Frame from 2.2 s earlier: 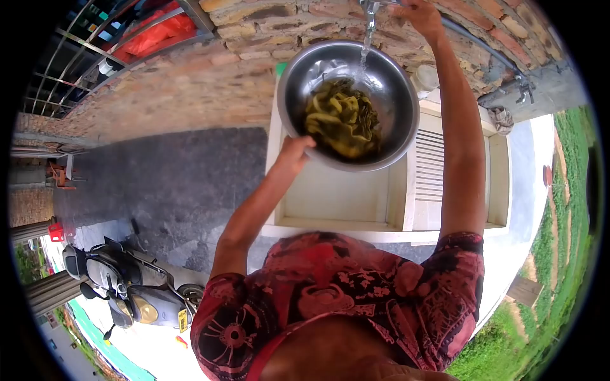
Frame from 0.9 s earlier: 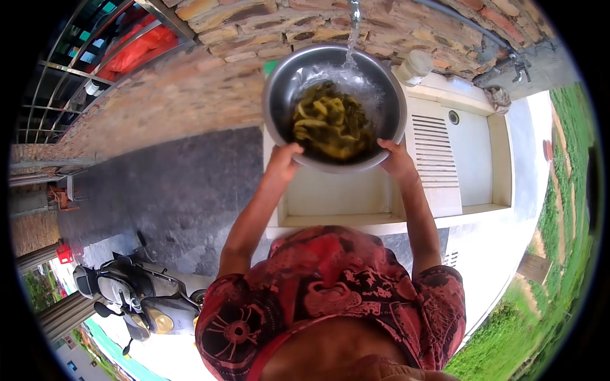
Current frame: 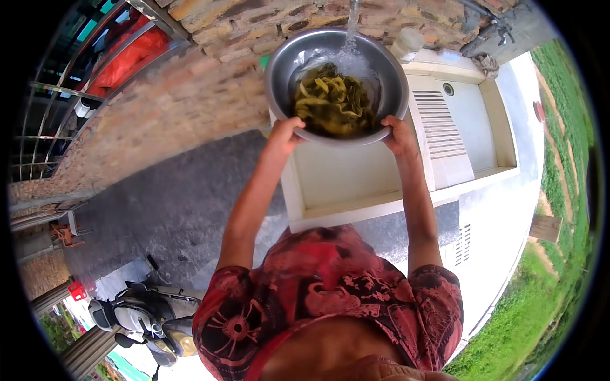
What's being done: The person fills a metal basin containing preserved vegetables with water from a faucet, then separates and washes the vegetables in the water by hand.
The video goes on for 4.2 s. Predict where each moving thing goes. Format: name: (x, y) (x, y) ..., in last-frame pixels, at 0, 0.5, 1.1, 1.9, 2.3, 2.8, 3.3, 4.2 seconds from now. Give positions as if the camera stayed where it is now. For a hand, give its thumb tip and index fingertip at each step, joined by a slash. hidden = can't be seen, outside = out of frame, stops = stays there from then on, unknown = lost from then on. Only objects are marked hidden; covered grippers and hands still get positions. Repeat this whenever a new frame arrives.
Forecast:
round metal basin: (336, 87) (335, 86) (327, 90) (334, 83) (334, 80) (328, 82) (329, 82) (322, 83)
pile of yellow-green pickled vegetables: (333, 101) (331, 99) (316, 101) (322, 93) (320, 86) (314, 86) (313, 87) (305, 88)
left hand: (302, 120)/(301, 113) (298, 114)/(298, 111) (280, 104)/(283, 101) (282, 95)/(284, 89) (280, 81)/(287, 75) (277, 78)/(280, 75) (277, 76)/(281, 74) (269, 82)/(278, 76)
right hand: (383, 117)/(379, 111) (378, 121)/(376, 117) (354, 137)/(354, 133) (344, 132)/(348, 127) (328, 131)/(333, 124) (316, 130)/(320, 128) (317, 130)/(322, 128) (319, 131)/(316, 130)

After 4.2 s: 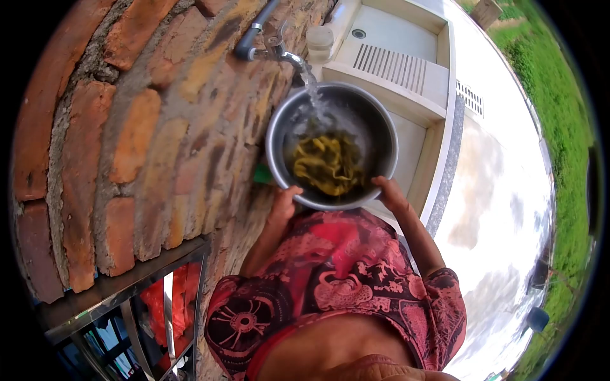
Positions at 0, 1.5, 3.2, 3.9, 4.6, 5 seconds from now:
round metal basin: (332, 146) (331, 149) (331, 148) (331, 148) (332, 149) (346, 156)
pile of yellow-green pickled vegetables: (327, 162) (327, 165) (327, 164) (327, 165) (329, 164) (351, 164)
chrome faucet handle: (277, 37) (276, 37) (279, 36) (279, 36) (287, 49) (287, 49)
right hand: (375, 177)/(369, 177) (292, 31)/(285, 18) (291, 36)/(285, 19) (296, 38)/(288, 18) (370, 98)/(379, 85) (400, 136)/(403, 137)

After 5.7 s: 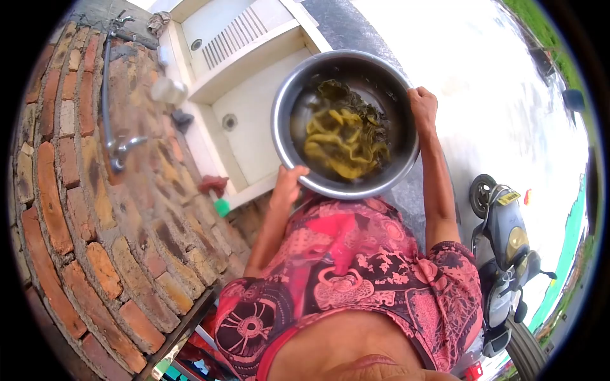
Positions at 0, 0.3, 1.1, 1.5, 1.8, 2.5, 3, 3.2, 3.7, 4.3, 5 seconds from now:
pile of yellow-green pickled vegetables: (345, 133) (356, 136) (357, 142) stops
long yellow pickled vegetable stalk: hidden hidden (330, 130) (351, 129) (376, 119) (352, 130) (349, 138) stops
left hand: (305, 169)/(303, 156) (308, 166)/(308, 153) (279, 144)/(268, 133) (344, 130)/(345, 128) (344, 135)/(348, 132) (345, 135)/(349, 135) (335, 143)/(335, 139) (346, 144)/(347, 137) (349, 147)/(349, 141) (348, 143)/(349, 145) (345, 135)/(345, 135)
right hand: (411, 90)/(412, 98) (415, 104)/(415, 114) (334, 138)/(333, 134) (360, 135)/(362, 129) (411, 109)/(408, 113) (365, 130)/(365, 127) (382, 128)/(382, 123) (360, 144)/(360, 137) (359, 145)/(359, 136) (362, 144)/(362, 138) (356, 137)/(355, 143)

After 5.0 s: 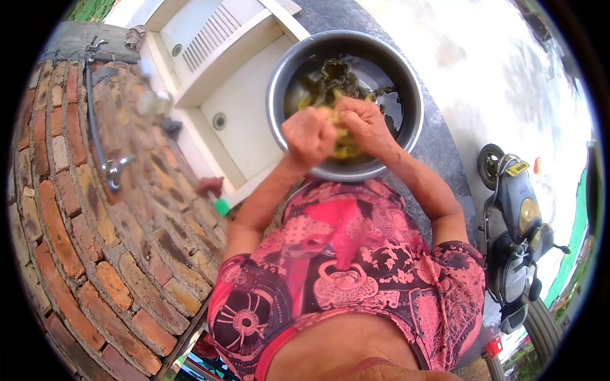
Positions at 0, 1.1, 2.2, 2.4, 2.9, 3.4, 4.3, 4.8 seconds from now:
long yellow pickled vegetable stalk: (334, 118) (342, 99) (327, 109) (328, 113) (316, 115) (317, 105) (312, 132) (304, 75)
left hand: (328, 117)/(327, 116) (341, 112)/(335, 113) (312, 115)/(310, 112) (312, 116)/(311, 111) (274, 114)/(275, 104) (182, 122)/(183, 115) (134, 130)/(137, 134) (104, 48)/(106, 53)
right hand: (342, 116)/(341, 123) (357, 111)/(359, 109) (430, 321)/(397, 344) (371, 150)/(356, 137) (372, 97)/(369, 101) (498, 105)/(492, 106) unknown

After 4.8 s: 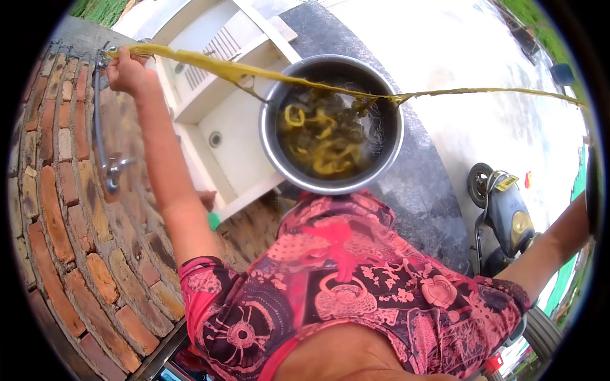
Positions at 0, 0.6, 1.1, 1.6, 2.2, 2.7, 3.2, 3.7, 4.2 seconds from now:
long yellow pickled vegetable stalk: (291, 80) (237, 103) (293, 69) (293, 75) (297, 82) (301, 86) (306, 88) (305, 126) (284, 132)
left hand: (122, 49)/(123, 55) (91, 88)/(93, 93) outside (266, 47)/(275, 42) (294, 92)/(293, 91) (240, 96)/(248, 93) (192, 114)/(193, 108) (171, 141)/(174, 135) (153, 130)/(159, 126)

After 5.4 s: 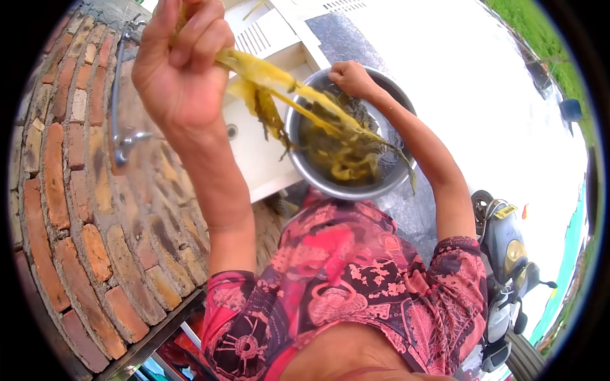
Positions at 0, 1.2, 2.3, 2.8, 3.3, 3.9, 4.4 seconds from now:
long yellow pickled vegetable stalk: (276, 86) (353, 103) (347, 114) (338, 114) (343, 119) (352, 118) (350, 118)
left hand: (144, 8)/outside (358, 112)/(356, 108) (356, 127)/(354, 127) (353, 123)/(347, 119) (347, 126)/(343, 120) (353, 124)/(352, 121) (353, 125)/(350, 123)
right hand: (329, 73)/(334, 75) (378, 104)/(369, 107) (365, 125)/(362, 124) (357, 130)/(356, 129) (356, 127)/(356, 126) (366, 127)/(366, 134) (365, 126)/(364, 125)

